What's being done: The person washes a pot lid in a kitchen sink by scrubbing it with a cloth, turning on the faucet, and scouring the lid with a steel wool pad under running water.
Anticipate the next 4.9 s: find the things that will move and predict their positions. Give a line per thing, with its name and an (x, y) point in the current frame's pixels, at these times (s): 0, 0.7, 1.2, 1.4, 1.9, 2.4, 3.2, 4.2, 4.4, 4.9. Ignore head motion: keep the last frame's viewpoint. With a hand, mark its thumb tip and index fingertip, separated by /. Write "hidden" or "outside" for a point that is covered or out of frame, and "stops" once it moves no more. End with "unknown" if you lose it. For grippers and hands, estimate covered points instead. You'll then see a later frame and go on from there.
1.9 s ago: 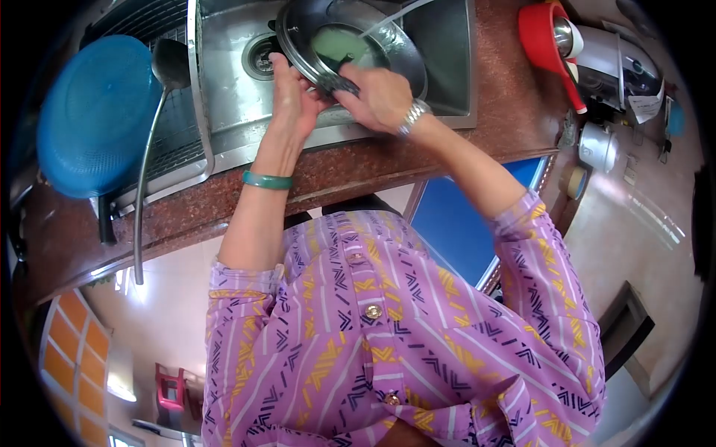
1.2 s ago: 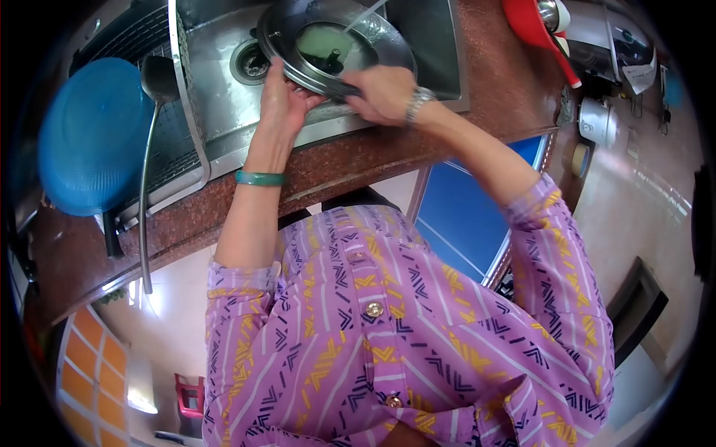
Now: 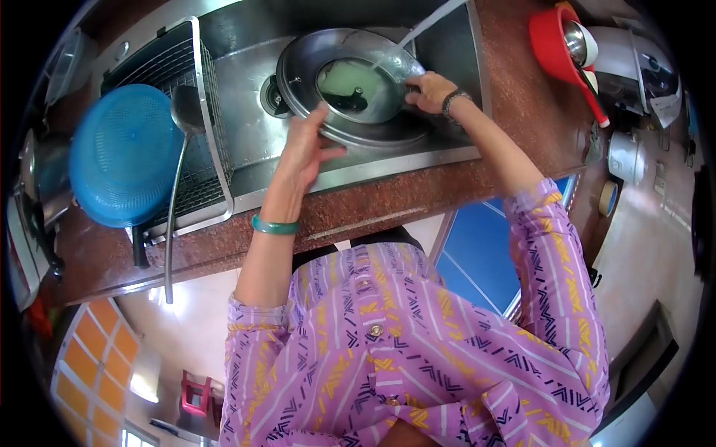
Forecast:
steel wool pad: (412, 87) (326, 55) (280, 81) (284, 65) (279, 70) (315, 111) (300, 59) (302, 69) (300, 71) (296, 72)
left hand: (326, 104)/(335, 110) (351, 133)/(353, 130) (353, 133)/(352, 124) (354, 135)/(354, 127) (367, 141)/(365, 143) (272, 80)/(297, 80) (264, 78)/(309, 80) (263, 80)/(314, 81) (260, 80)/(311, 81) (256, 81)/(310, 81)
right hand: (409, 97)/(407, 82) (335, 74)/(322, 54) (296, 88)/(283, 74) (294, 69)/(283, 57) (293, 91)/(274, 59) (326, 129)/(309, 90) (296, 64)/(298, 50) (305, 76)/(308, 60) (304, 79)/(303, 62) (301, 81)/(300, 62)

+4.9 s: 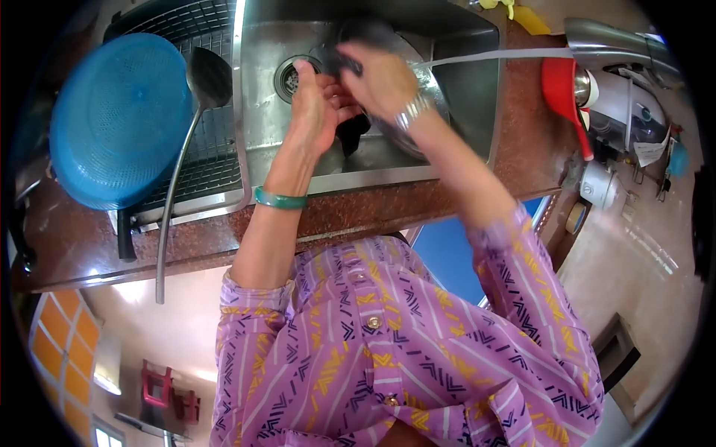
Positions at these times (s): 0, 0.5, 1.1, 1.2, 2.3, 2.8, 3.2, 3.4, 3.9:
steel pot lid with glass center and black handle: (396, 89) (390, 86) (410, 89) (422, 89) (452, 82) (412, 69) (400, 72) stops
steel wool pad: (341, 61) (398, 80) (461, 87) (493, 97) (505, 88) (477, 67) (465, 54) (466, 62) (457, 54)
left hand: (299, 60)/(349, 74) (341, 74)/(342, 73) (353, 103)/(372, 98) (371, 99)/(390, 94) (433, 19)/(424, 28) (360, 16)/(361, 26) (345, 31)/(344, 38) (341, 31)/(342, 37) (339, 40)/(346, 46)
right hand: (347, 72)/(345, 52) (394, 75)/(396, 75) (455, 101)/(458, 74) (485, 107)/(492, 82) (500, 96)/(506, 74) (483, 60)/(485, 48) (461, 57)/(461, 50) (461, 63)/(462, 57) (463, 55)/(464, 49)

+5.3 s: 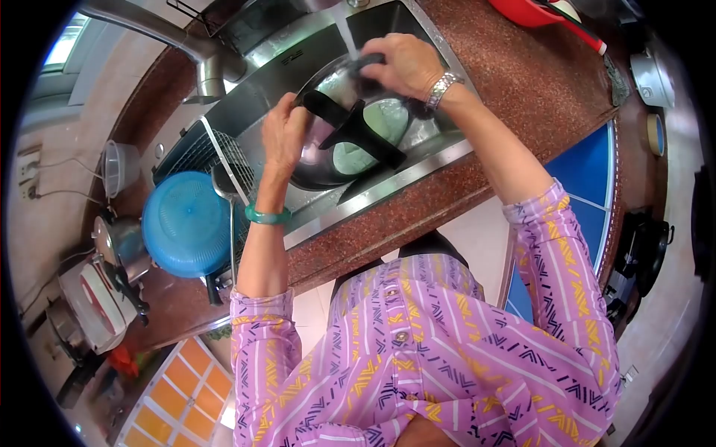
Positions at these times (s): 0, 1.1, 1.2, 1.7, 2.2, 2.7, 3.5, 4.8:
steel pot lid with glass center and black handle: (356, 125) (340, 125) (340, 126) (343, 122) (340, 123) (333, 127) (348, 125) (334, 126)
steel wool pad: (369, 67) (378, 70) (384, 72) (373, 66) (350, 74) (335, 76) (318, 83) (370, 61)
left hand: (300, 107)/(305, 109) (305, 70)/(300, 82) (300, 69)/(295, 80) (306, 64)/(299, 78) (303, 66)/(297, 83) (285, 78)/(283, 91) (290, 94)/(288, 112) (281, 85)/(278, 108)
right hand: (364, 70)/(364, 56) (381, 72)/(385, 61) (384, 75)/(386, 67) (381, 66)/(384, 64) (357, 68)/(363, 60) (334, 67)/(347, 67) (325, 80)/(329, 73) (370, 65)/(376, 51)

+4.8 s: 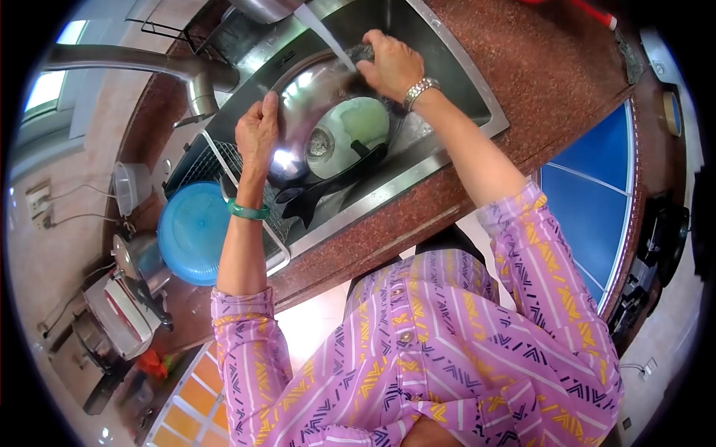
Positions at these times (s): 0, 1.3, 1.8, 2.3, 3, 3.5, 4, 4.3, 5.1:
steel pot lid with glass center and black handle: (333, 129) (357, 114) (364, 106) (361, 109) (335, 121) (333, 142) (335, 123) (342, 122) (351, 109)
steel wool pad: (362, 56) (363, 41) (383, 38) (383, 37) (371, 65) (354, 83) (403, 58) (355, 60) (405, 56)
left hand: (272, 93)/(274, 116) (298, 72)/(291, 84) (305, 65)/(301, 74) (295, 75)/(293, 85) (184, 123)/(197, 123) (284, 102)/(279, 99) (268, 86)/(271, 101) (290, 70)/(287, 87) (291, 65)/(285, 79)
right hand: (363, 61)/(368, 44) (369, 41)/(372, 37) (391, 38)/(395, 33) (392, 42)/(388, 31) (377, 66)/(360, 54) (366, 85)/(350, 67) (393, 67)/(398, 46) (356, 58)/(356, 50) (408, 52)/(410, 52)

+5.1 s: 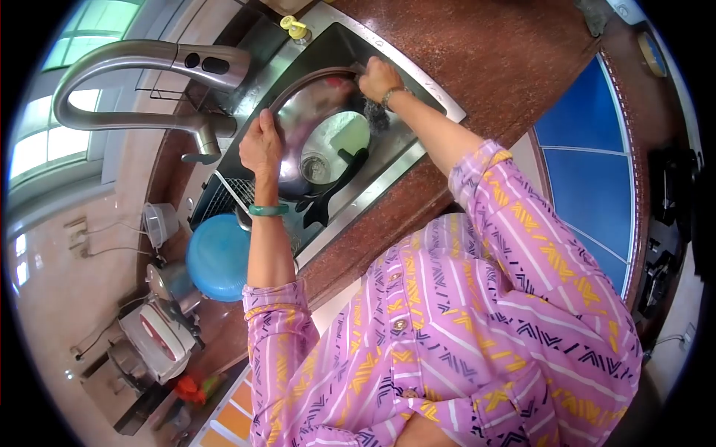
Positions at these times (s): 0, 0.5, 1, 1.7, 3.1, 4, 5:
steel pot lid with glass center and black handle: (322, 134) (313, 138) (303, 148) (301, 140) (306, 131) (326, 129) (320, 130)
steel wool pad: (364, 78) (323, 89) (309, 91) (318, 82) (313, 68) (277, 111) (296, 129)
left hand: (266, 110)/(268, 120) (258, 157)/(271, 162) (257, 117)/(259, 121) (235, 119)/(249, 125) (251, 126)/(256, 128) (257, 116)/(278, 122) (252, 126)/(274, 130)
right hand: (365, 74)/(368, 74) (324, 79)/(325, 77) (307, 91)/(318, 73) (317, 77)/(321, 73) (310, 69)/(309, 58) (287, 111)/(286, 108) (273, 106)/(275, 99)

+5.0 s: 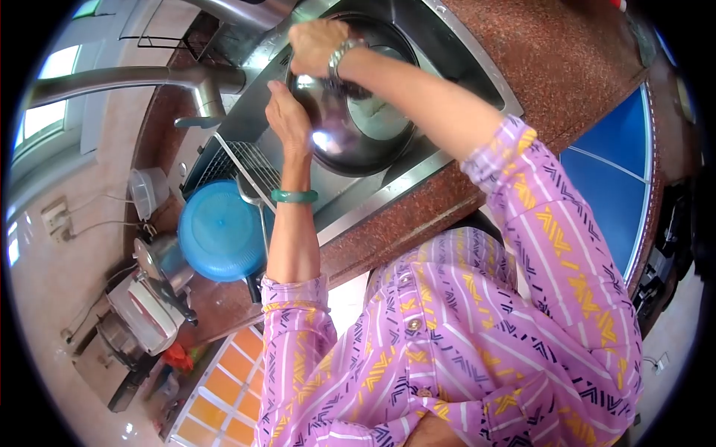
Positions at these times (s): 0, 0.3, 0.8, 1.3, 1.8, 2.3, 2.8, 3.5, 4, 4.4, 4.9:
steel wool pad: (327, 94) (333, 101) (354, 75) (372, 53) (355, 22) (357, 29) (314, 66) (305, 100) hidden hidden hidden
left hand: (269, 84)/(296, 90) (271, 85)/(294, 87) (270, 83)/(298, 87) (278, 89)/(299, 100) (285, 91)/(298, 101) (284, 93)/(299, 101) (282, 97)/(299, 105) (269, 103)/(305, 100) (270, 103)/(301, 104) (264, 106)/(298, 99) (259, 104)/(294, 96)
right hand: (302, 61)/(303, 53) (294, 77)/(298, 67) (301, 73)/(304, 65) (331, 27)/(337, 20) (358, 19)/(362, 16) (360, 43)/(351, 9) (320, 81)/(304, 53) (295, 75)/(307, 73) (296, 62)/(307, 62) (297, 53)/(309, 52) (285, 96)/(292, 90)

